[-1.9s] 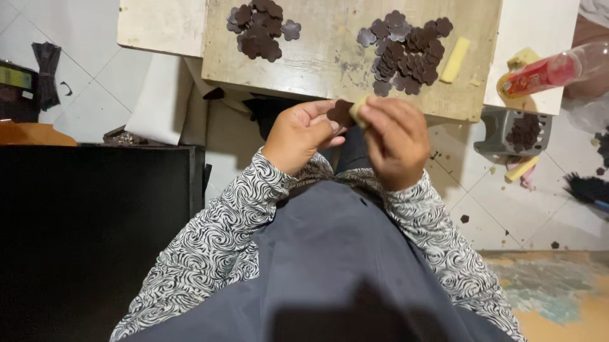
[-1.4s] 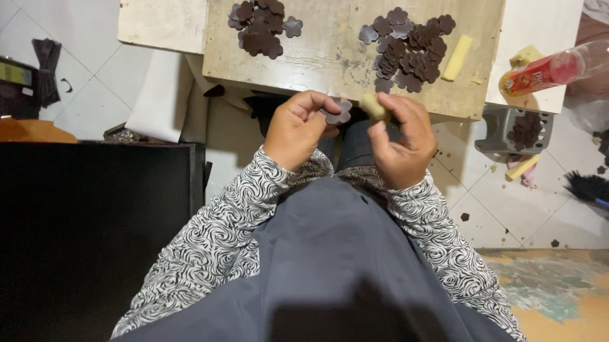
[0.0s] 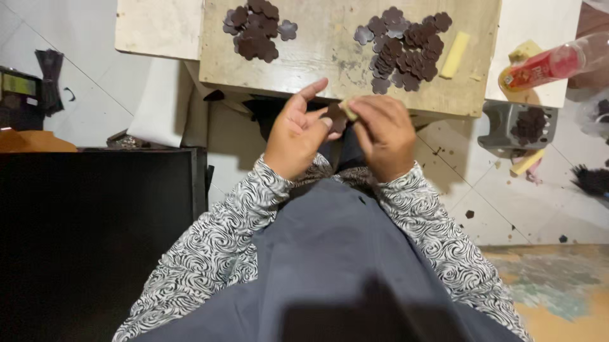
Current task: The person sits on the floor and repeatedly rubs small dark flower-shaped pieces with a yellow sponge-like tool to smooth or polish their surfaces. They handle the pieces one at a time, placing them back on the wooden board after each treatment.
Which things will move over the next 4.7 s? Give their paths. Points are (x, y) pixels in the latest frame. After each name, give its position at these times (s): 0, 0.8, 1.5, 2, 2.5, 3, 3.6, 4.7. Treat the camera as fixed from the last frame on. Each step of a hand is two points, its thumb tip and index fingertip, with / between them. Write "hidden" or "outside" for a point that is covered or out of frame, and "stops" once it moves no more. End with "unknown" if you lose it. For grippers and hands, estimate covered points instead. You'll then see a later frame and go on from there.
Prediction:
dark brown flower-shaped piece: (334, 118) (335, 108) (331, 115) (334, 121) (336, 118) (330, 108) (333, 105) (337, 131)
small worn yellow sponge: (348, 110) (338, 117) (349, 111) (363, 106) (356, 109) (335, 122) (334, 117) (365, 113)
left hand: (325, 123)/(321, 84) (324, 112)/(323, 84) (316, 117)/(314, 92) (322, 120)/(318, 88) (327, 121)/(319, 79) (322, 113)/(319, 77) (320, 112)/(319, 82) (327, 131)/(320, 90)
right hand: (355, 119)/(354, 100) (328, 137)/(328, 126) (354, 120)/(352, 109) (366, 116)/(363, 98) (363, 118)/(360, 100) (345, 135)/(340, 120) (333, 136)/(328, 126) (372, 119)/(365, 103)

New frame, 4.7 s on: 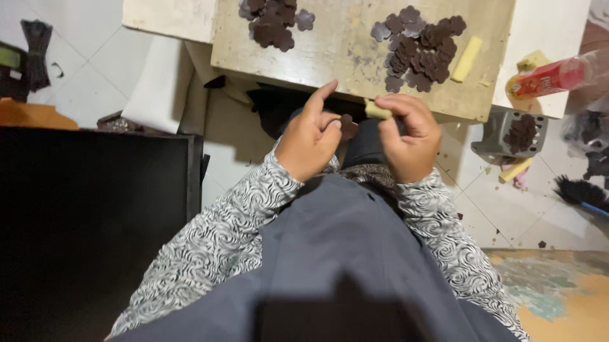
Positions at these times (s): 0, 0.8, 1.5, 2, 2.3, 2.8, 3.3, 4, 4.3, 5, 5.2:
dark brown flower-shaped piece: (346, 126) (344, 118) (339, 115) (336, 114) (334, 112) (335, 113) (332, 112) (334, 108) (336, 110) (339, 124) (337, 123)
small worn yellow sponge: (377, 110) (364, 125) (340, 114) (339, 111) (360, 104) (359, 108) (358, 109) (364, 112) (358, 118) stops
left hand: (336, 126)/(332, 84) (350, 129)/(354, 96) (340, 124)/(353, 120) (339, 120)/(354, 104) (335, 122)/(347, 114) (332, 118)/(346, 110) (322, 115)/(339, 109) (321, 102)/(339, 99) (326, 105)/(341, 101) (334, 116)/(349, 108) (331, 115)/(346, 111)
right hand: (383, 117)/(378, 101) (368, 130)/(365, 118) (349, 124)/(345, 107) (349, 126)/(342, 108) (367, 117)/(366, 95) (365, 118)/(364, 100) (362, 118)/(362, 103) (369, 117)/(374, 108) (359, 127)/(369, 119) (356, 127)/(363, 115) (355, 126)/(360, 114)

